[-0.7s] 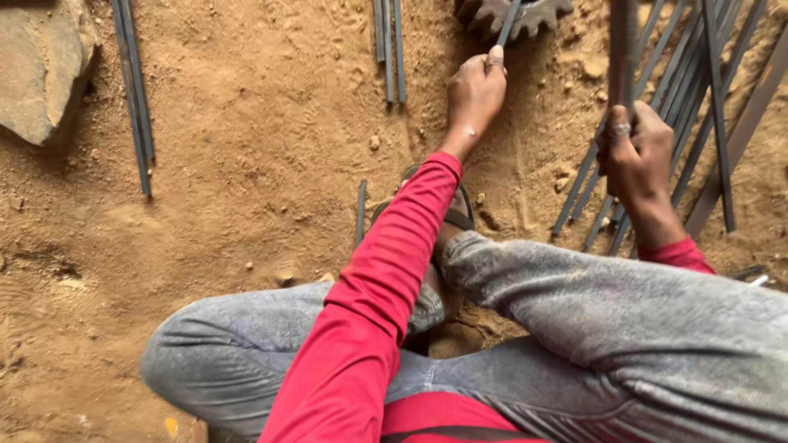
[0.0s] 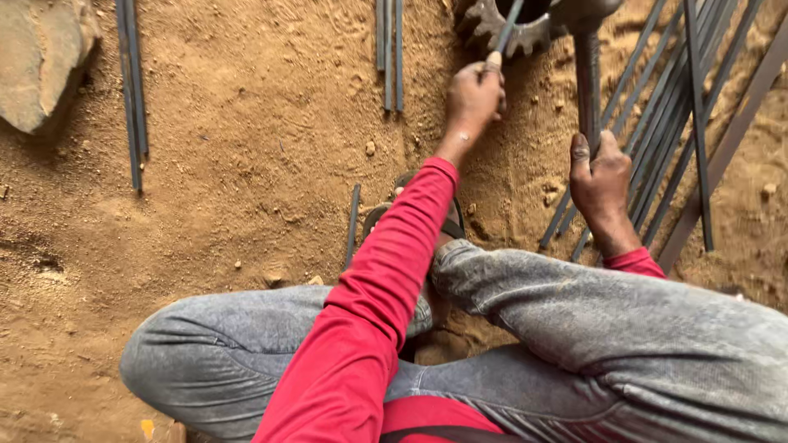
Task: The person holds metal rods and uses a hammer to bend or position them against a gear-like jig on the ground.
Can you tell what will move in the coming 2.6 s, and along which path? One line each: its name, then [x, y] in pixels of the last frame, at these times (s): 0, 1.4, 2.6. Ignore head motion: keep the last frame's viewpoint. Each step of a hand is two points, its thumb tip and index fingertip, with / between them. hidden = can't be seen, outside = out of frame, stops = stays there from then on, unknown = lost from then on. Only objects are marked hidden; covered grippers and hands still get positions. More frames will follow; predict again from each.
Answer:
hammer with dark handle: [587, 68] [597, 102] [591, 59]
thin gray metal rod: [511, 18] [559, 102] [527, 7]
left hand: [496, 64]/[502, 73] [529, 111]/[557, 122] [490, 97]/[489, 75]
right hand: [581, 133]/[585, 149] [573, 147]/[587, 146] [578, 138]/[583, 142]

